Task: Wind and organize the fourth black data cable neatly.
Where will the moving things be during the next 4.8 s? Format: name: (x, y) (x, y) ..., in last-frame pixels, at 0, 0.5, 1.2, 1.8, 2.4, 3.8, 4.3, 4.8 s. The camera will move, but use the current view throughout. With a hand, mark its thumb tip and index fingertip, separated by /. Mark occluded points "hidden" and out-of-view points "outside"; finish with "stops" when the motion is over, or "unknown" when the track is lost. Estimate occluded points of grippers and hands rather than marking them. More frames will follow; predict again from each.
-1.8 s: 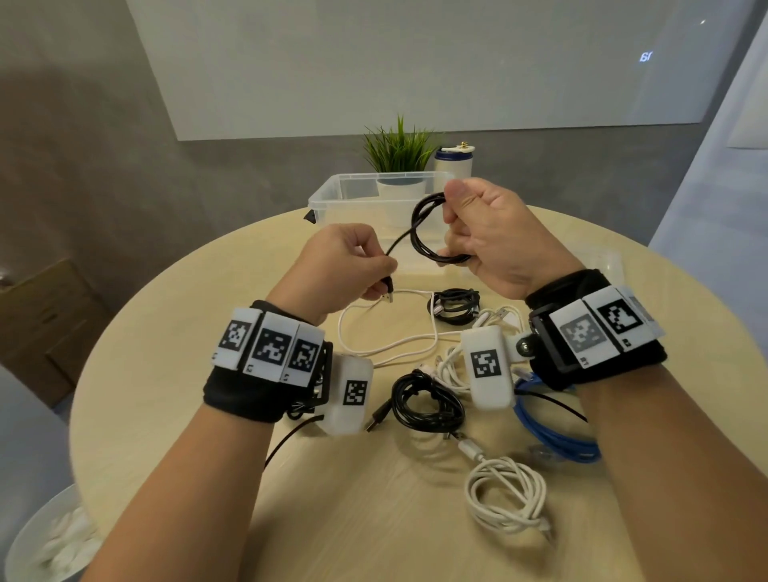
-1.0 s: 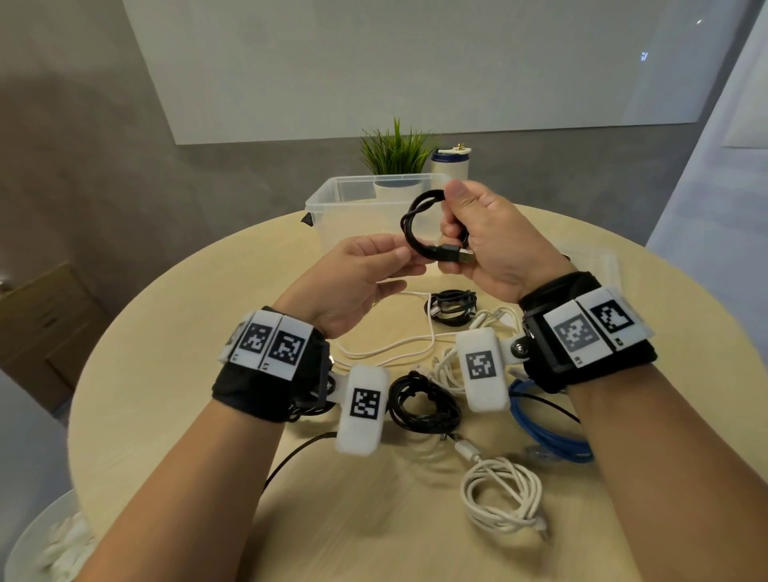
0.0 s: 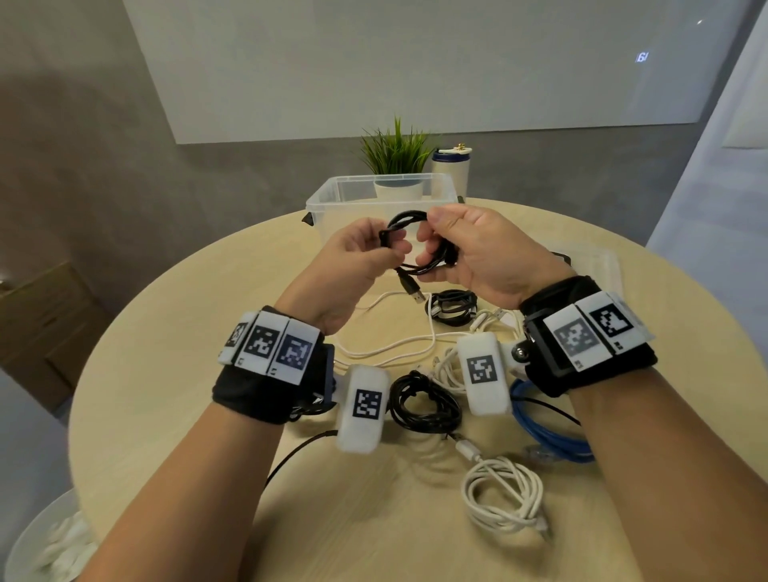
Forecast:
black USB cable: (416, 244) (395, 252) (390, 264) (398, 256) (405, 245) (412, 231) (407, 235) (407, 228)
left hand: (402, 253)/(405, 239) (380, 203)/(388, 242) (387, 216)/(378, 259) (383, 208)/(387, 241) (404, 230)/(409, 239) (393, 248)/(394, 246) (398, 255)/(389, 249) (392, 247)/(379, 230)
right hand: (426, 211)/(415, 237) (426, 246)/(411, 237) (410, 262)/(411, 252) (406, 247)/(401, 241) (424, 242)/(420, 226) (428, 229)/(433, 215) (425, 227)/(428, 214) (425, 234)/(429, 223)

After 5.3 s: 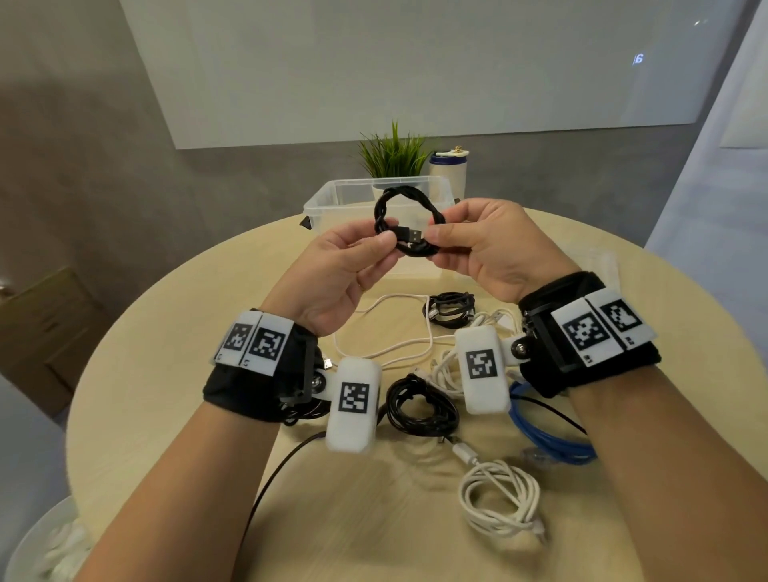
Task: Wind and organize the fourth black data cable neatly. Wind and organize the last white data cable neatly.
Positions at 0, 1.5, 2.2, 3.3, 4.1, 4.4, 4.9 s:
black USB cable: (409, 222) (416, 265) (435, 291) (405, 343) stops
thin white USB cable: (386, 331) (386, 331) (412, 342) (385, 202) (359, 189) (338, 155) (369, 200)
left hand: (391, 235)/(396, 222) (397, 240)/(412, 260) (380, 370)/(376, 373) (332, 157)/(337, 163) (315, 105)/(322, 111) (334, 146)/(277, 146) (397, 181)/(398, 176)
right hand: (424, 233)/(432, 223) (422, 248)/(423, 247) (456, 281)/(453, 272) (399, 223)/(412, 217) (386, 250)/(379, 263) (403, 214)/(390, 233) (396, 196)/(387, 229)

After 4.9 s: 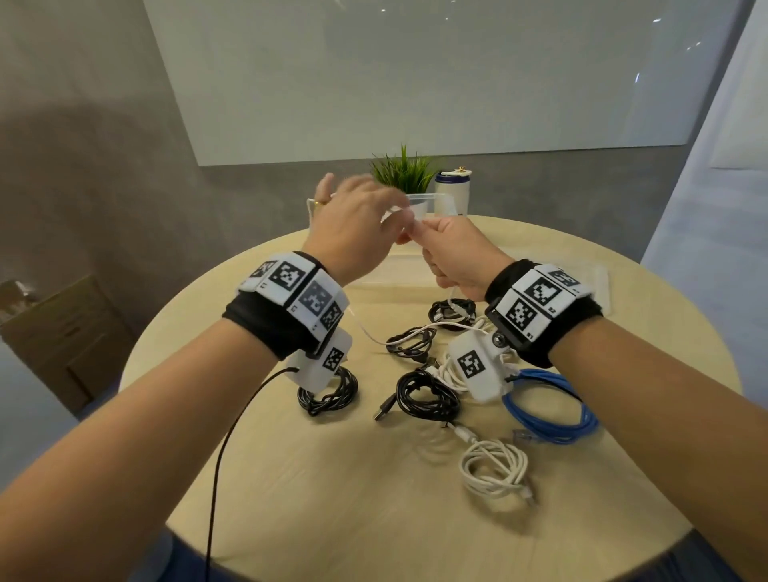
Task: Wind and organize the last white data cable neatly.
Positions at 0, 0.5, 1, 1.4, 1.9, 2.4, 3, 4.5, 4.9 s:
thin white USB cable: (384, 218) (392, 211) (439, 252) (415, 230) (451, 235) (433, 227) (463, 226) (485, 216) (468, 241)
left hand: (408, 202)/(408, 197) (358, 186)/(366, 195) (420, 278)/(430, 275) (400, 215)/(388, 227) (431, 276)/(435, 262) (411, 193)/(403, 215) (433, 270)/(433, 276) (464, 294)/(461, 313) (462, 250)/(462, 262)
right hand: (406, 214)/(398, 242) (409, 231)/(412, 262) (452, 189)/(428, 193) (419, 222)/(406, 255) (457, 168)/(439, 187) (437, 216)/(429, 242) (476, 168)/(464, 190) (481, 167)/(460, 186) (469, 222)/(468, 250)

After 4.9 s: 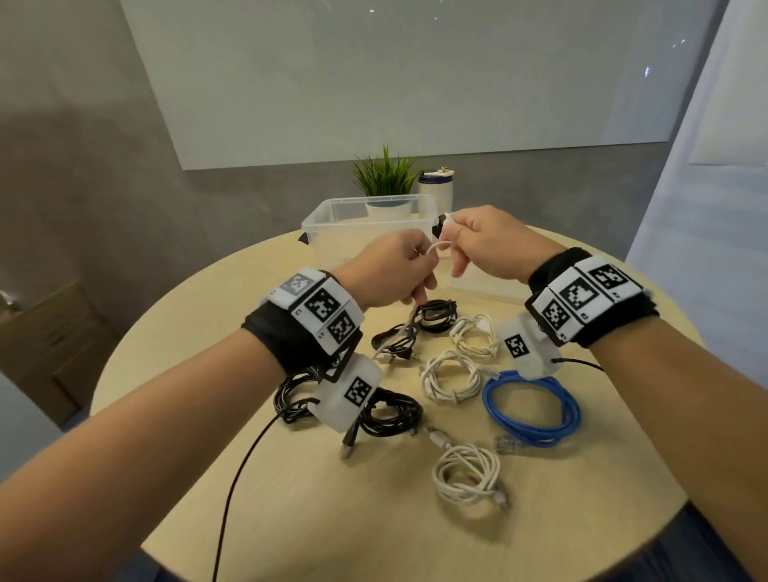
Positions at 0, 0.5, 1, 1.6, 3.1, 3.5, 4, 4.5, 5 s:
thin white USB cable: (440, 242) (427, 225) (420, 226) (406, 245) (404, 225) (408, 226) (399, 225) (385, 288) (374, 286)
left hand: (436, 252)/(436, 264) (401, 243)/(407, 262) (367, 221)/(377, 230) (374, 235)/(385, 244) (396, 301)/(380, 294) (350, 242)/(331, 247) (396, 260)/(405, 265) (375, 231)/(392, 266) (365, 243)/(377, 271)
right hand: (443, 223)/(443, 252) (450, 174)/(467, 212) (442, 179)/(444, 210) (421, 204)/(408, 228) (426, 202)/(415, 215) (430, 203)/(418, 218) (419, 207)/(402, 220) (388, 256)/(383, 265) (381, 287)/(376, 274)

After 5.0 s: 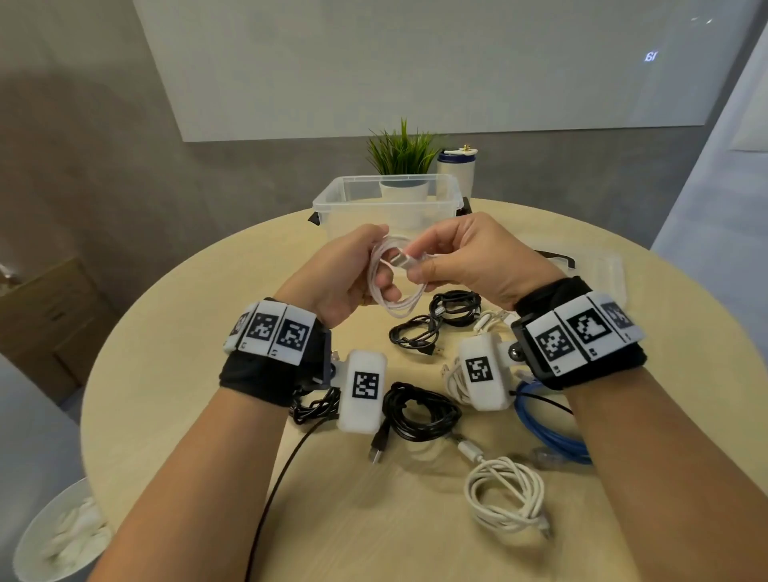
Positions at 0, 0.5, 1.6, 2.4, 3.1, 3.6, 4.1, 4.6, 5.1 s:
thin white USB cable: (397, 276) (410, 288) (414, 262) (421, 263) (424, 263) (418, 274) (416, 280) (428, 259) (426, 270)
left hand: (387, 226)/(401, 259) (413, 238)/(408, 269) (395, 216)/(402, 241) (399, 224)/(404, 241) (417, 248)/(415, 251) (423, 248)/(408, 251) (397, 237)/(398, 243) (361, 218)/(339, 205) (411, 265)/(404, 262)
right hand: (406, 277)/(401, 262) (414, 249)/(409, 235) (433, 250)/(419, 242) (431, 247)/(414, 239) (421, 244)/(413, 246) (415, 256)/(411, 254) (412, 256)/(412, 268) (434, 247)/(435, 255) (426, 246)/(425, 258)

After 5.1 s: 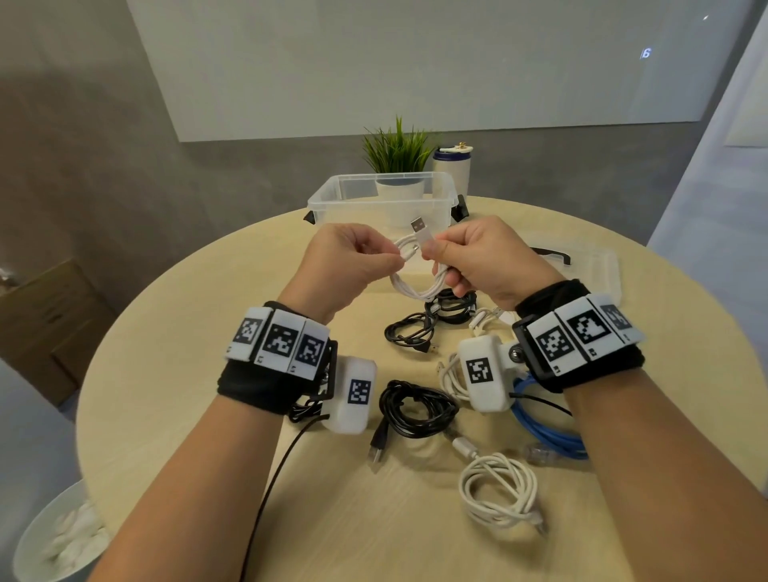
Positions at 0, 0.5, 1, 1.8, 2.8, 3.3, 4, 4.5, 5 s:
thin white USB cable: (419, 266) (412, 275) (397, 294) (428, 292) (427, 295) (422, 285) (420, 280) (419, 281) (399, 298)
left hand: (404, 262)/(397, 259) (394, 252)/(396, 253) (384, 253)/(380, 247) (410, 270)/(411, 271) (413, 278)/(406, 278) (407, 259)/(398, 260) (399, 262)/(404, 262) (411, 269)/(405, 266) (387, 269)/(379, 265)
right hand: (419, 242)/(418, 255) (412, 253)/(408, 262) (395, 275)/(388, 280) (415, 270)/(404, 266) (415, 255)/(399, 260) (410, 252)/(404, 254) (411, 250)/(406, 243) (413, 247)/(406, 239) (385, 281)/(390, 288)

